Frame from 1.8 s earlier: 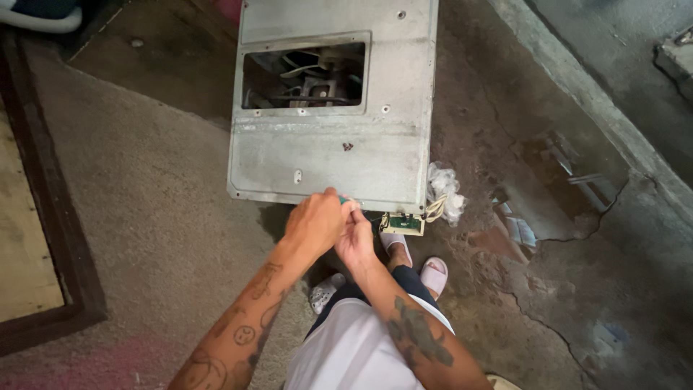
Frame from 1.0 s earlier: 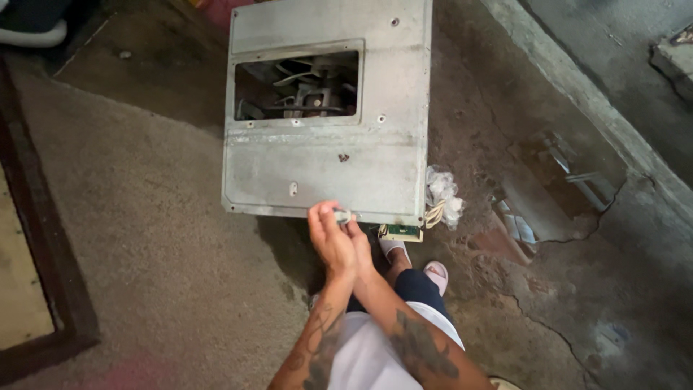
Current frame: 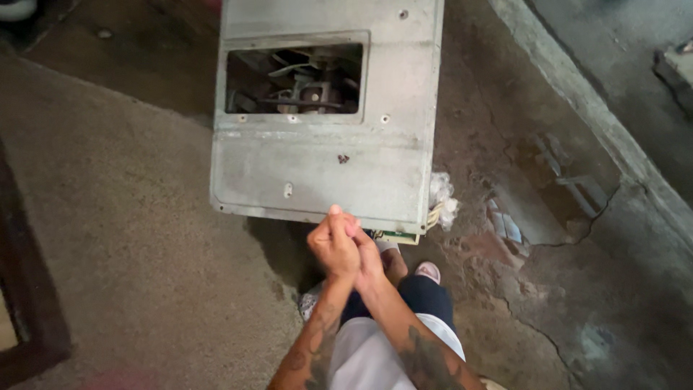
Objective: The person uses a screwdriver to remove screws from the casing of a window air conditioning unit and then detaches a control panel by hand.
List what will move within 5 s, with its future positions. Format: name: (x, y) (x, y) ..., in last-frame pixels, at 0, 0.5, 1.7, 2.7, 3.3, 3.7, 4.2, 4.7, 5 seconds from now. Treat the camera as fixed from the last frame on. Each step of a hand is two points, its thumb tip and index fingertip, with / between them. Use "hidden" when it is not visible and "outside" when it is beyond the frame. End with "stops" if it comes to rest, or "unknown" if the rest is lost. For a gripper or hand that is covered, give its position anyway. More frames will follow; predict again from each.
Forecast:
green-handled screwdriver: (345, 229) (345, 232) (226, 229) (185, 225) (211, 209) (231, 209) (244, 221) (258, 209) (265, 202)
small dark screw: hidden hidden hidden (229, 178) (259, 164) (271, 162) (302, 199) (308, 203) (314, 204)
left hand: (334, 209)/(349, 231) (355, 212)/(350, 228) (227, 247)/(228, 232) (176, 233)/(188, 220) (212, 222)/(204, 209) (228, 218)/(227, 209) (239, 228)/(236, 225) (253, 210)/(251, 208) (259, 202)/(255, 206)
right hand: (352, 224)/(346, 222) (358, 227)/(344, 227) (328, 175)/(333, 170) (233, 176)/(230, 173) (262, 160)/(260, 160) (274, 160)/(271, 159) (305, 202)/(300, 204) (307, 208)/(307, 206) (312, 209)/(312, 207)

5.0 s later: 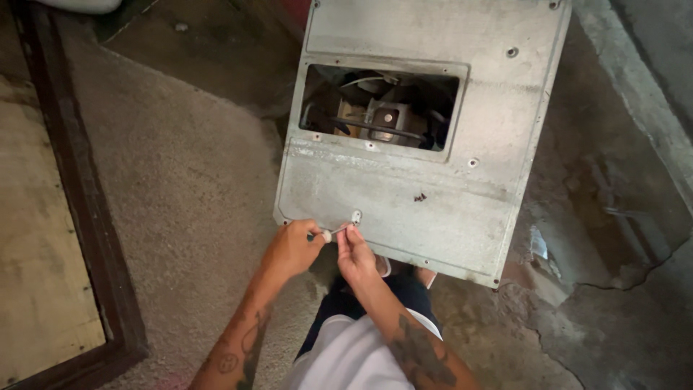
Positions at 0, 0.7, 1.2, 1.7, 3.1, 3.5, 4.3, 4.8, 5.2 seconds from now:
green-handled screwdriver: (327, 235) (343, 228) (340, 219) (338, 218) (329, 220) hidden hidden (326, 236) (318, 237)
left hand: (323, 236)/(316, 236) (352, 242)/(343, 229) (327, 236)/(340, 225) (330, 227)/(323, 219) (304, 223)/(311, 214) (329, 213)/(322, 241) (318, 210)/(312, 242) (304, 214)/(315, 243) (284, 240)/(295, 231)
right hand: (352, 228)/(351, 225) (350, 220)/(345, 218) (348, 216)/(341, 212) (349, 214)/(341, 209) (338, 218)/(332, 221) (336, 229)/(331, 223) (338, 231)/(330, 225) (330, 237)/(323, 225) (329, 236)/(323, 229)

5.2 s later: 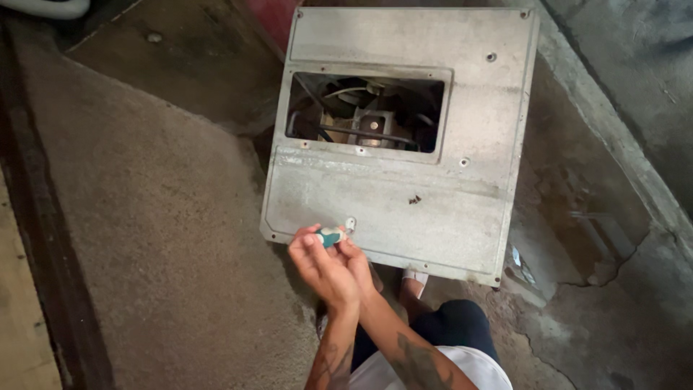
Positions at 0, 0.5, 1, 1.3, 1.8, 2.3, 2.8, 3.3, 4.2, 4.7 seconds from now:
left hand: (305, 238)/(314, 230) (341, 209)/(344, 227) (319, 207)/(325, 239) (306, 225)/(319, 225) (320, 213)/(333, 223) (334, 208)/(342, 232) (319, 211)/(338, 235) (311, 220)/(329, 227) (315, 220)/(336, 238) (352, 245)/(349, 234)
right hand: (341, 238)/(335, 231) (348, 234)/(338, 227) (347, 231)/(339, 224) (346, 229)/(338, 227) (345, 233)/(336, 224) (353, 227)/(337, 222) (346, 231)/(335, 225) (344, 234)/(336, 230) (340, 235)/(330, 234) (348, 235)/(337, 233)

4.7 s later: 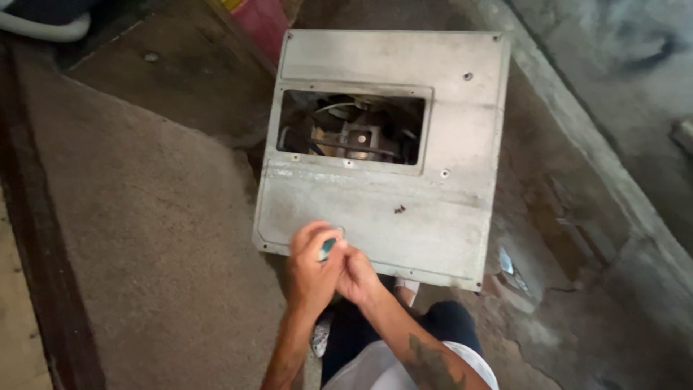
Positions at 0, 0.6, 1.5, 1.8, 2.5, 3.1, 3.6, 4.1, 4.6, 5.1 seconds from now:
green-handled screwdriver: (328, 247) (330, 256) (344, 272) (350, 274) (350, 280) (273, 218) (261, 173) (263, 165) (285, 165) (275, 164)
small dark screw: hidden hidden (381, 224) (384, 231) (372, 226) (302, 192) (296, 172) (297, 172) (294, 159) (301, 162)
left hand: (338, 246)/(335, 235) (332, 278)/(325, 260) (342, 292)/(338, 268) (346, 297)/(342, 275) (343, 299)/(345, 290) (272, 232)/(266, 217) (256, 174)/(254, 169) (255, 160)/(255, 170) (278, 164)/(271, 165) (261, 171)/(260, 161)
right hand: (338, 239)/(327, 237) (399, 215)/(393, 208) (390, 223)/(388, 212) (393, 230)/(390, 216) (378, 228)/(375, 219) (301, 196)/(300, 193) (290, 174)/(297, 172) (290, 173)/(296, 173) (290, 165)/(278, 166) (291, 164)/(283, 164)

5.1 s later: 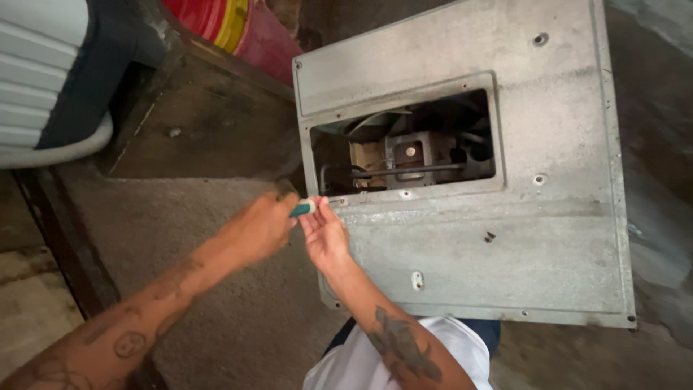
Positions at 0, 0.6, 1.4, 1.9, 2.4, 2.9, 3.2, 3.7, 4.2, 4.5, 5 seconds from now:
left hand: (292, 225)/(288, 211) (298, 216)/(297, 223) (288, 222)/(297, 206) (294, 206)/(283, 213) (299, 209)/(278, 200) (290, 229)/(306, 216) (293, 212)/(283, 209) (301, 195)/(282, 189) (286, 215)/(300, 192) (285, 192)/(285, 180) (286, 201)/(294, 218)
right hand: (327, 199)/(318, 200) (324, 204)/(315, 201) (322, 199)/(316, 197) (321, 199)/(317, 195) (321, 196)/(315, 195) (324, 196)/(319, 194) (324, 196)/(319, 193) (324, 196)/(319, 194) (325, 194)/(320, 192) (321, 198)/(317, 195) (322, 212)/(319, 206)

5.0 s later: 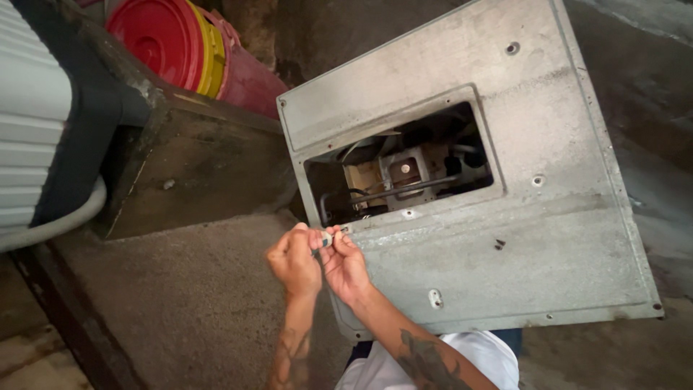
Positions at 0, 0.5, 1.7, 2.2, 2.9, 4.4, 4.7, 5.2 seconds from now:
green-handled screwdriver: (325, 241) (329, 261) (454, 344) (454, 348) (427, 311) (401, 219) (413, 209) (399, 205)
small dark screw: hidden hidden (465, 230) (466, 241) (425, 230) (412, 206) (435, 197) (435, 198)
left hand: (303, 230)/(313, 245) (302, 269)/(308, 261) (473, 373)/(446, 344) (473, 381)/(446, 344) (431, 332)/(421, 328) (399, 223)/(388, 222) (420, 224)/(418, 206) (408, 216)/(406, 209)
right hand: (340, 232)/(336, 228) (350, 240)/(345, 236) (473, 224)/(458, 213) (478, 239)/(461, 232) (434, 228)/(425, 230) (416, 206)/(407, 207) (407, 205)/(395, 204) (404, 202)/(392, 199)

